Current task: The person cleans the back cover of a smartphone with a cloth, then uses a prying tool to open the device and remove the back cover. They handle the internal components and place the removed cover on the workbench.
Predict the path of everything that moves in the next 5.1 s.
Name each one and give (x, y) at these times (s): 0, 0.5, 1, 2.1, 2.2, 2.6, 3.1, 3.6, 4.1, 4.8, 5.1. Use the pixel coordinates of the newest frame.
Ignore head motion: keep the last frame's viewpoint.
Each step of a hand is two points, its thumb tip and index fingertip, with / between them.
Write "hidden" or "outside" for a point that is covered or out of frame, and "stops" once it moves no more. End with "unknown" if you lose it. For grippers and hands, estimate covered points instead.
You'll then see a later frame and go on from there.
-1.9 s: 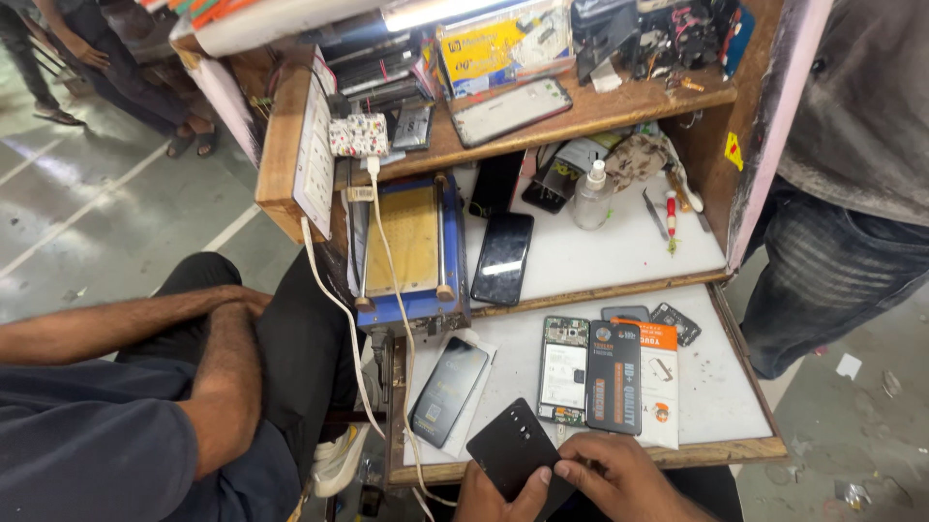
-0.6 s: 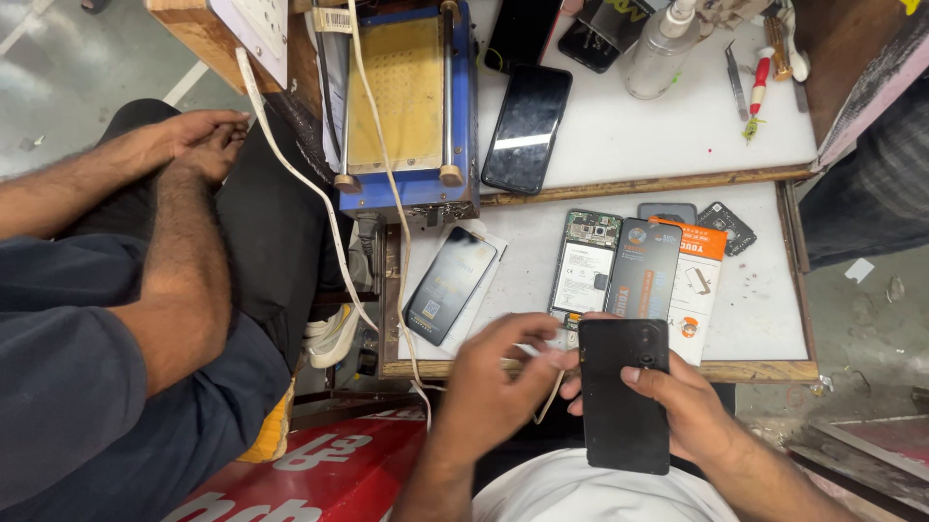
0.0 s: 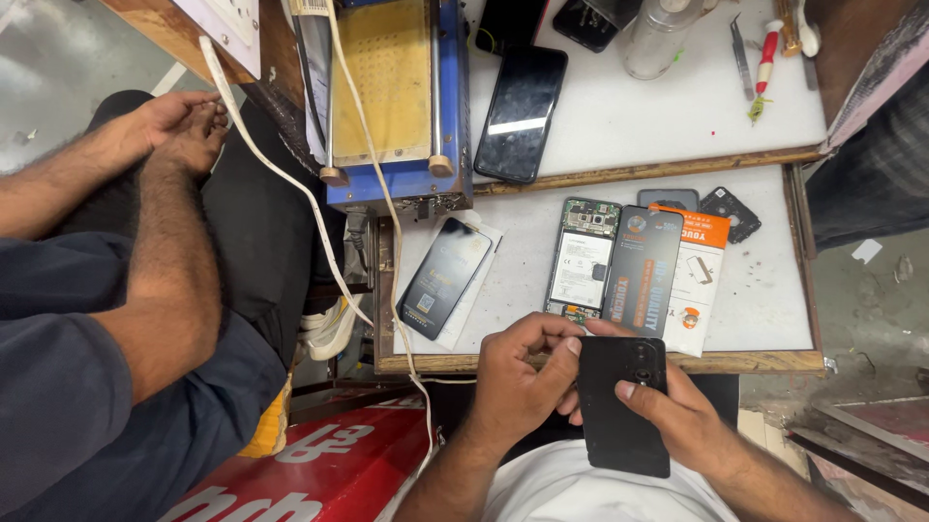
black phone back cover: (624, 405) (627, 397) (618, 411) (608, 422) (608, 425) (611, 433) (614, 416) (611, 407) (628, 426) (632, 429) (598, 381)
left hand: (574, 343)/(579, 336) (570, 337)/(585, 331) (571, 341)/(583, 349) (552, 356)/(560, 368) (551, 350)/(561, 370) (579, 367)/(581, 353) (569, 335)/(567, 333) (582, 345)/(572, 333) (597, 350)/(590, 351) (599, 350)/(581, 353) (572, 343)/(576, 337)
right hand: (621, 384)/(592, 328) (624, 377)/(599, 320) (617, 396)/(595, 337) (605, 402)/(586, 337) (598, 409)/(577, 340) (593, 413)/(560, 385) (591, 389)/(569, 316) (596, 392)/(572, 319) (601, 408)/(564, 371) (605, 408)/(564, 356) (601, 389)/(567, 326)

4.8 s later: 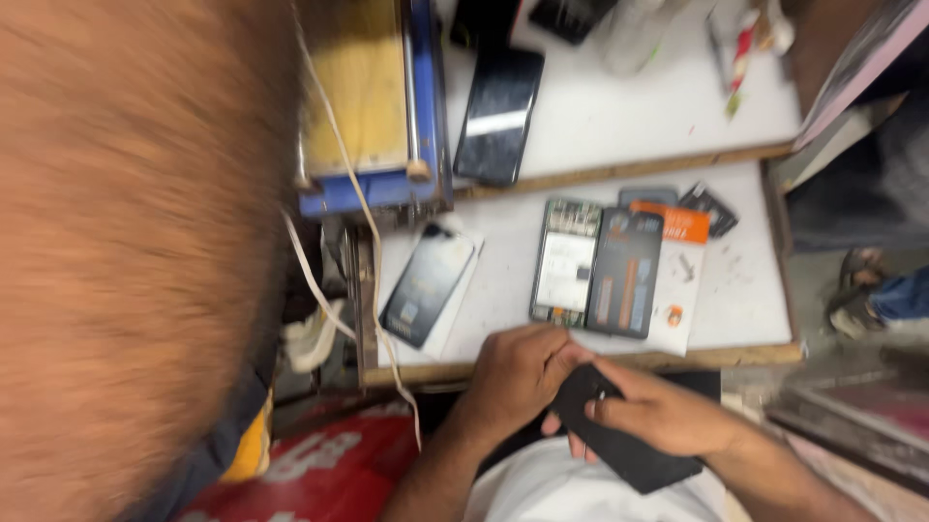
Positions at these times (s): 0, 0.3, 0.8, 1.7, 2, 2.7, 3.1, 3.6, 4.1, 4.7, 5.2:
black phone back cover: (621, 429) (585, 381) (562, 331) (606, 365) (634, 390) (691, 304) (690, 317) (692, 319) (680, 323) (677, 334) (683, 330)
left hand: (586, 352)/(568, 355) (559, 345)/(562, 339) (554, 317)/(543, 314) (498, 329)/(496, 314) (564, 354)/(568, 319) (595, 356)/(604, 344) (608, 353)/(608, 352) (608, 351)/(608, 352) (604, 354)/(593, 360) (590, 361)/(583, 351) (559, 352)/(551, 354)
right hand: (594, 409)/(550, 358) (588, 389)/(552, 326) unknown

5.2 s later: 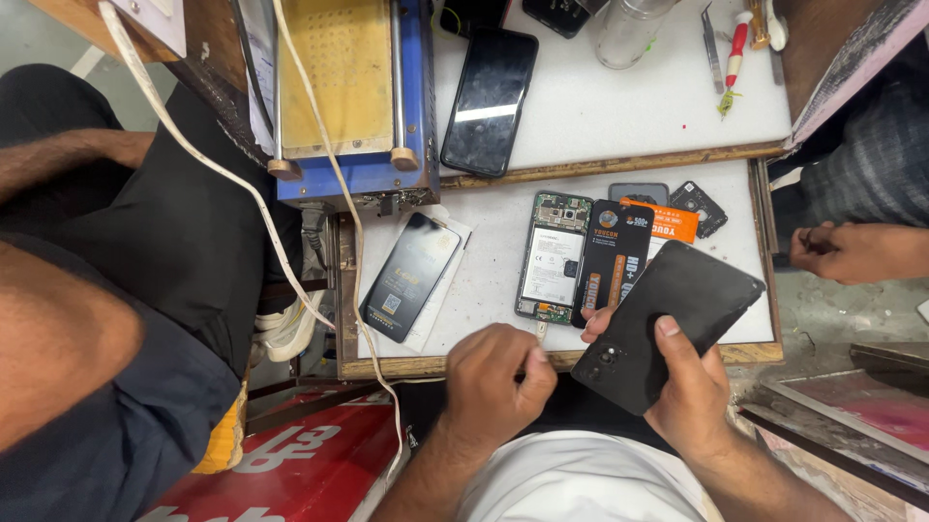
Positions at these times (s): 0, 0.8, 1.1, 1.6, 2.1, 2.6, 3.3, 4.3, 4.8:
black phone back cover: (668, 328) (652, 342) (678, 326) (656, 337) (551, 311) (561, 319) (588, 335) (622, 339) (574, 328)
left hand: (543, 347)/(536, 349) (559, 345)/(555, 344) (552, 398)/(533, 397) (549, 338)/(540, 326) (539, 334)/(545, 337) (568, 355)/(553, 340) (587, 374)/(569, 357) (586, 375)/(576, 364) (569, 364)/(549, 357)
right hand: (664, 320)/(613, 315) (637, 343)/(590, 327) (681, 319)/(636, 291) (665, 323)/(613, 299) (601, 372)/(582, 352) (601, 356)/(590, 360) (632, 338)/(623, 354) (628, 344)/(632, 328) (628, 358)/(628, 360)

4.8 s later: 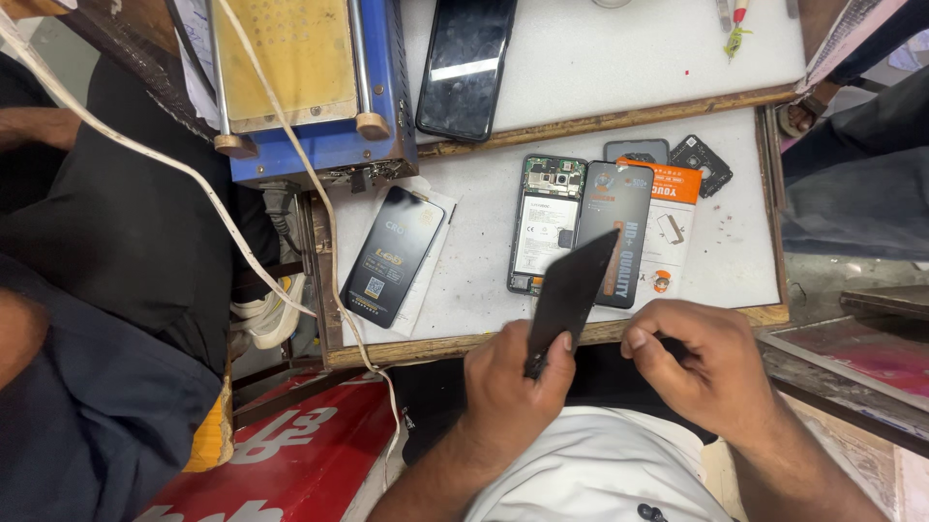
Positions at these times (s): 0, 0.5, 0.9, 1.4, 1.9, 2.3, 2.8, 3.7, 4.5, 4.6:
black phone back cover: (570, 302) (624, 311) (597, 305) (562, 311) (567, 316) (559, 315) (564, 318) (565, 319) (572, 303) (572, 300)
left hand: (566, 339)/(546, 333) (588, 356)/(578, 338) (572, 343)/(559, 335) (576, 348)/(552, 337) (576, 349)/(553, 337) (570, 348)/(550, 335) (575, 352)/(556, 335) (573, 352)/(553, 339) (577, 336)/(555, 321) (576, 334)/(554, 321)
right hand: (628, 329)/(628, 331) (620, 316)/(626, 301) (622, 321)/(627, 318) (604, 331)/(598, 328) (609, 327)/(596, 325) (605, 327)/(590, 322) (610, 335)/(601, 325) (612, 339)/(600, 324) (616, 323)/(604, 308) (614, 322)/(602, 305)

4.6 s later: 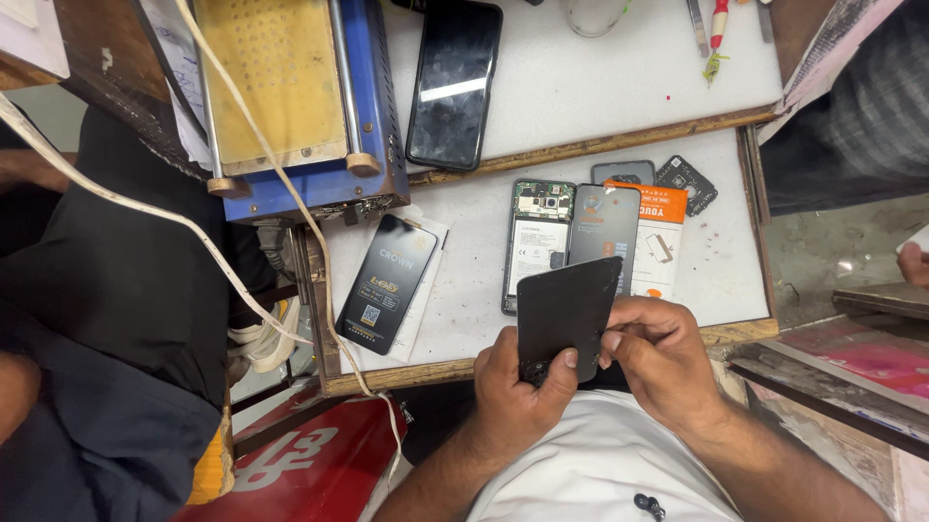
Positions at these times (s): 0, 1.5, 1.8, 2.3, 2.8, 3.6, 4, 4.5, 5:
black phone back cover: (566, 319) (563, 333) (597, 328) (551, 310) (543, 320) (546, 323) (567, 320) (590, 317) (557, 315)
left hand: (571, 354)/(550, 341) (559, 366)/(540, 360) (565, 366)/(556, 350) (545, 335)/(532, 334) (548, 352)/(533, 344) (550, 356)/(534, 350) (557, 353)/(543, 349) (565, 350)/(554, 349) (556, 350)/(537, 348)
right hand: (609, 338)/(596, 323) (595, 336)/(590, 323) (607, 329)/(606, 310) (615, 321)/(618, 319) (605, 297)/(595, 268) (591, 317)/(582, 304) (604, 309)/(597, 295) (618, 305)/(613, 300) (606, 306)/(601, 293)

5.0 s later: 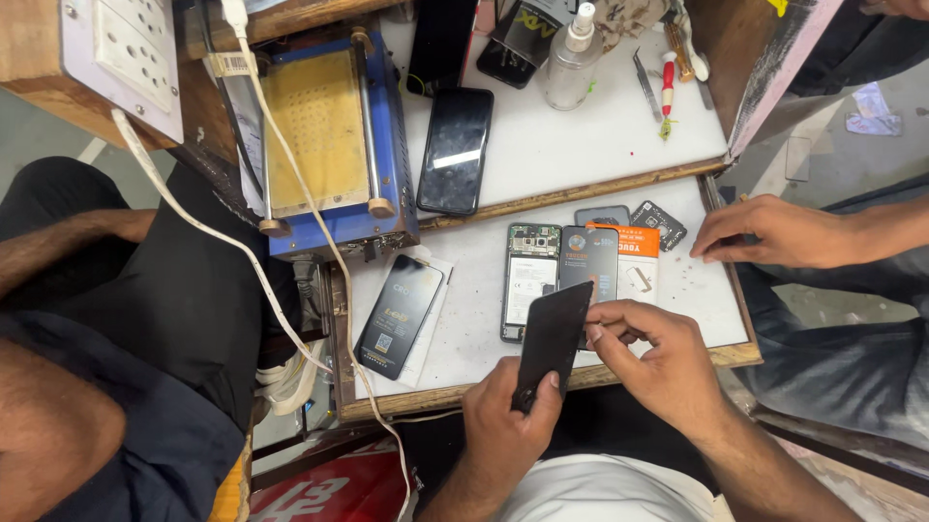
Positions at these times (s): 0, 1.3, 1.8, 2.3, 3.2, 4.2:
black phone back cover: (553, 344) (584, 347) (587, 348) (542, 341) (556, 343) (593, 327)
left hand: (552, 376)/(535, 374) (564, 383)/(551, 376) (558, 381)/(547, 373) (546, 377)/(528, 372) (548, 369)/(534, 366) (567, 363)/(555, 359)
right hand: (598, 335)/(593, 324) (610, 334)/(609, 324) (612, 330)/(619, 328) (606, 408)/(610, 401) (616, 379)/(619, 377) (619, 316)/(622, 312)

